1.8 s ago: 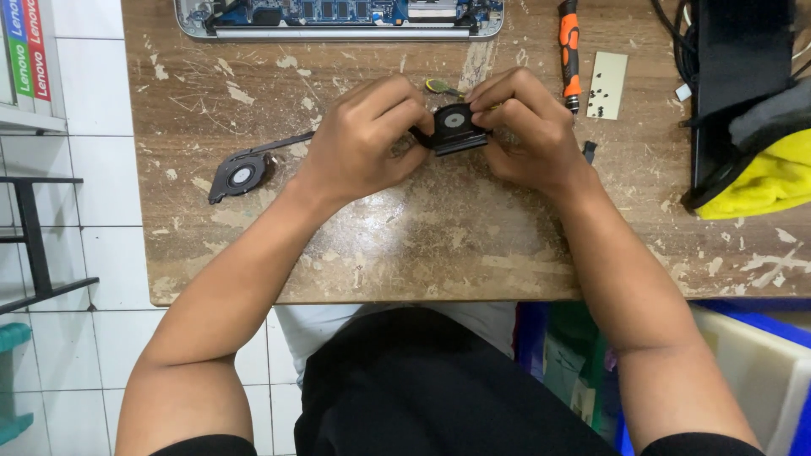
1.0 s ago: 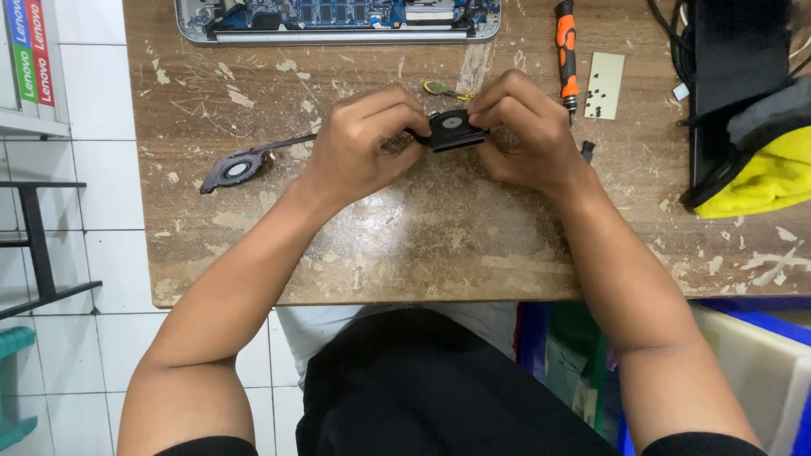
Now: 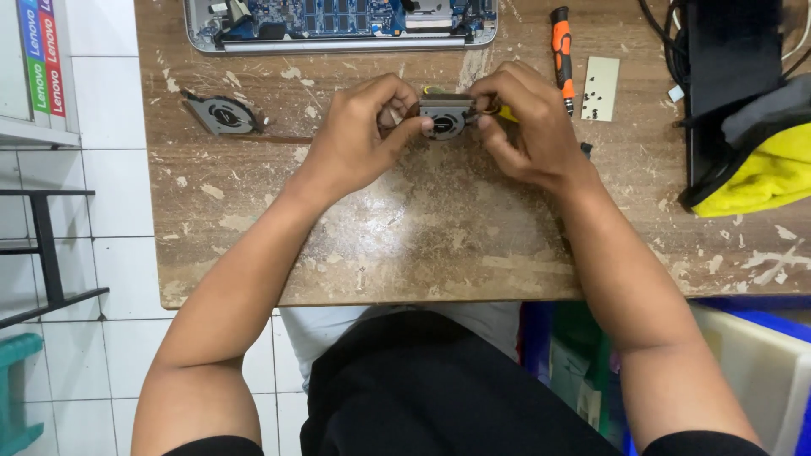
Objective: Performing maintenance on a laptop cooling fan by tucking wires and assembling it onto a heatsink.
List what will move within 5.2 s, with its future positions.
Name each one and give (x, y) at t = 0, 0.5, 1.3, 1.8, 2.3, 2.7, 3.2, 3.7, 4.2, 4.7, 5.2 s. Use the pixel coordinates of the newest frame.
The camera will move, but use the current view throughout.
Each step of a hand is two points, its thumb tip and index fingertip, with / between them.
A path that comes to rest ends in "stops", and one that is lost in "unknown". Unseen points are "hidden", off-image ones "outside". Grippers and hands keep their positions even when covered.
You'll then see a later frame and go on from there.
dual-fan copper heatsink assembly: (444, 120) (428, 122) (419, 130) (421, 135) (423, 143) stops
small yellow-handled brush: (502, 110) (469, 98) (461, 97) (456, 114) (441, 125) (435, 128) (431, 153) (446, 132) (464, 122) (455, 126) (432, 135)
left hand: (426, 126)/(415, 118) (413, 125)/(401, 129) (408, 128)/(394, 129) (408, 128)/(407, 116) (394, 135)/(408, 125) (395, 123)/(416, 126) (402, 123)/(419, 122) (405, 127)/(411, 114) (418, 156)/(416, 118) (413, 157)/(413, 123) (416, 162)/(414, 125)
right hand: (479, 115)/(474, 105) (467, 103)/(473, 95) (464, 101)/(471, 106) (456, 117)/(475, 125) (444, 126)/(460, 138) (438, 133)/(452, 144) (436, 151)/(448, 155) (445, 134)/(461, 131) (467, 122)/(479, 121) (460, 125)/(473, 130) (437, 138)/(464, 145)

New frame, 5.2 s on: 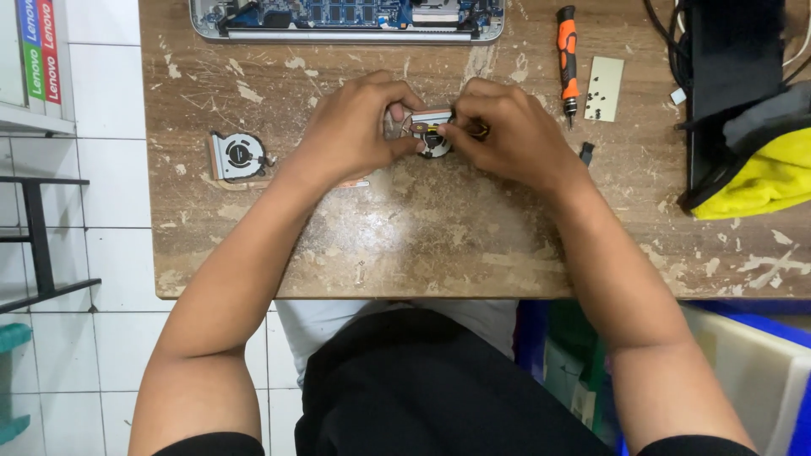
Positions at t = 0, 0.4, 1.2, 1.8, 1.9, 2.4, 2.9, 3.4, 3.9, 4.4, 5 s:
dual-fan copper heatsink assembly: (431, 136) (432, 137) (436, 139) (437, 142) (440, 144) (441, 143) (442, 130) (442, 125) (442, 124) (442, 121) (439, 128)
small yellow-handled brush: (437, 128) (439, 138) (442, 154) (441, 159) (444, 163) (454, 128) (460, 117) (469, 112) (470, 122) (470, 119) (465, 124)
left hand: (419, 155)/(419, 118) (421, 153)/(421, 118) (407, 152)/(429, 115) (407, 151)/(428, 117) (412, 151)/(426, 119) (413, 164)/(422, 120) (416, 151)/(421, 107) (418, 143)/(421, 93) (416, 148)/(423, 98) (415, 161)/(428, 94) (421, 157)/(433, 99)
right hand: (442, 131)/(469, 140) (443, 141)/(468, 145) (446, 156)/(473, 159) (450, 161)/(470, 164) (450, 164)/(475, 165) (461, 131)/(476, 133) (461, 117)/(481, 120) (457, 150)/(455, 80) (450, 151)/(451, 89) (449, 148)/(447, 82) (448, 155)/(445, 92)

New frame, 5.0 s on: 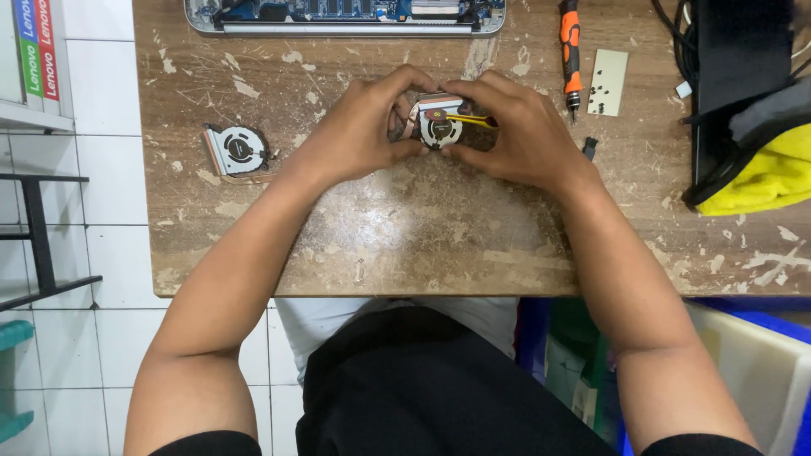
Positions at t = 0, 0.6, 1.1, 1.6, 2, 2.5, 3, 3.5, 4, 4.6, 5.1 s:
dual-fan copper heatsink assembly: (438, 124) (439, 132) (439, 131) (436, 141) stops
small yellow-handled brush: (465, 119) (464, 112) (471, 102) (475, 120) (453, 121) (480, 114) (471, 120) (452, 116) (457, 129) (448, 131) (456, 132)
left hand: (420, 153)/(431, 94) (422, 158)/(430, 107) (437, 168)/(434, 106) (439, 173)/(437, 122) stops
right hand: (448, 151)/(444, 87) (450, 159)/(440, 97) (469, 104)/(478, 102) (495, 123)/(497, 127) (463, 124)/(470, 126) (490, 118)/(500, 124) (484, 125)/(486, 128) (459, 115)/(470, 124) (471, 131)/(476, 134) (457, 135)/(468, 139) (467, 138)/(468, 143)

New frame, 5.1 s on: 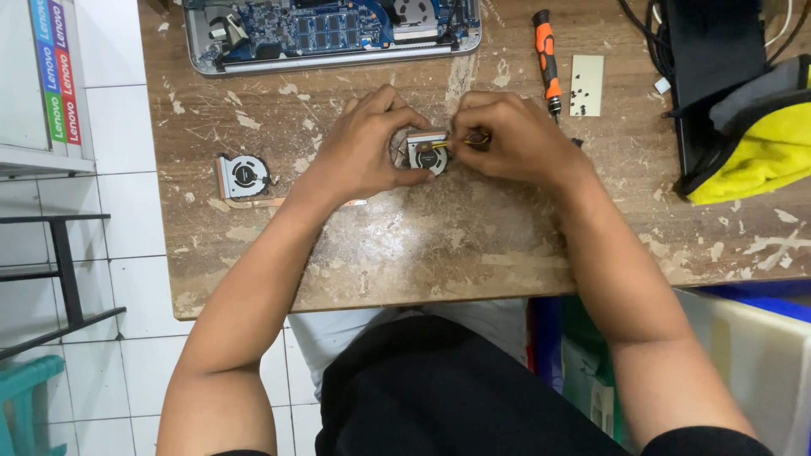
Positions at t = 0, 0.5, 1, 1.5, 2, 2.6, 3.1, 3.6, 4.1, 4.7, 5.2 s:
dual-fan copper heatsink assembly: (427, 155) (427, 155) (427, 156) (430, 158) (429, 166) (429, 166) (427, 164) (428, 164) (440, 167) (435, 163) (428, 157)
small yellow-handled brush: (445, 144) (446, 143) (458, 140) (445, 145) (440, 159) (439, 155) (438, 159) (438, 174) (450, 175) (463, 159) (458, 146)
left hand: (430, 183)/(424, 132) (430, 185)/(424, 131) (416, 184)/(422, 132) (419, 183)/(424, 133) (419, 195)/(429, 132) (423, 190)/(435, 136) (425, 198)/(438, 138) (425, 200)/(439, 138) (427, 199)/(440, 140) (437, 194)/(441, 137) (429, 188)/(434, 131)
right hand: (457, 149)/(457, 154) (459, 145)/(466, 152) (471, 147)/(473, 147) (453, 156)/(460, 151) (450, 159)/(454, 161) (445, 155)/(449, 154) (446, 162)/(449, 160) (447, 176)/(447, 178) (457, 177)/(463, 176) (477, 161)/(473, 160) (467, 144)/(476, 145)

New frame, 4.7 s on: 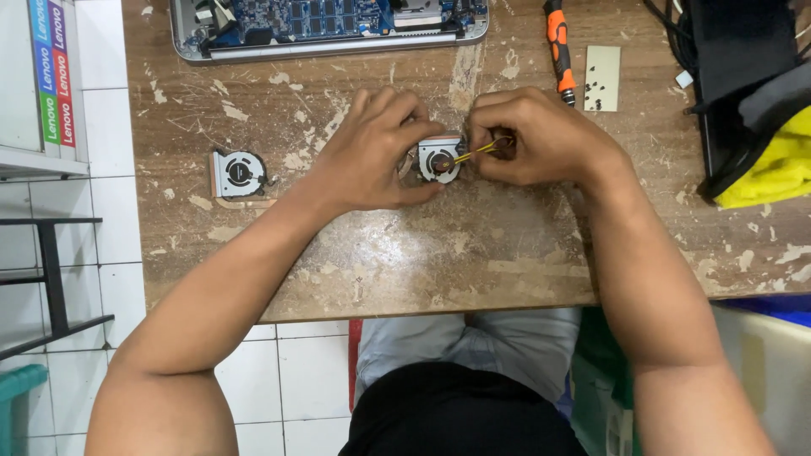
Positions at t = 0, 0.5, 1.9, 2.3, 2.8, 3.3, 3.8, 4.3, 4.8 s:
small yellow-handled brush: (469, 156) (464, 141) (432, 142) (459, 143) (438, 151) (446, 149) (445, 161) (456, 146) (452, 146)
left hand: (441, 194)/(446, 132) (432, 187)/(438, 126) (430, 204)/(436, 138) (431, 199)/(434, 139) (430, 199)/(434, 137) (431, 199)/(431, 139) (425, 191)/(427, 139) stops
right hand: (485, 158)/(480, 156) (474, 139)/(484, 139) (435, 146)/(441, 143) (466, 143)/(468, 143) (446, 155)/(456, 158) (449, 156)/(461, 159) (459, 166)/(460, 169) (470, 151)/(469, 153) (466, 151)/(463, 152)

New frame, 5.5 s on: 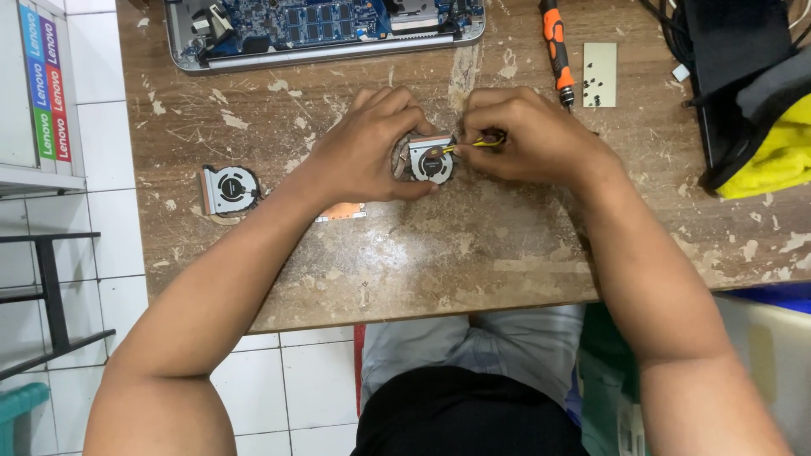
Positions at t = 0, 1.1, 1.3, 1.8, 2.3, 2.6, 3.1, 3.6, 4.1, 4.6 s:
small yellow-handled brush: (457, 147) (458, 146) (448, 150) (442, 161) (462, 164) (451, 171) (447, 171) (441, 160) (436, 146) (474, 138)
right hand: (477, 150)/(472, 152) (470, 152)/(469, 147) (461, 156)/(459, 157) (459, 166)/(456, 167) (481, 167)/(475, 167) (470, 174)/(463, 178) (471, 171)/(452, 174) (461, 164)/(452, 167) (444, 154)/(448, 155) (487, 141)/(500, 138)

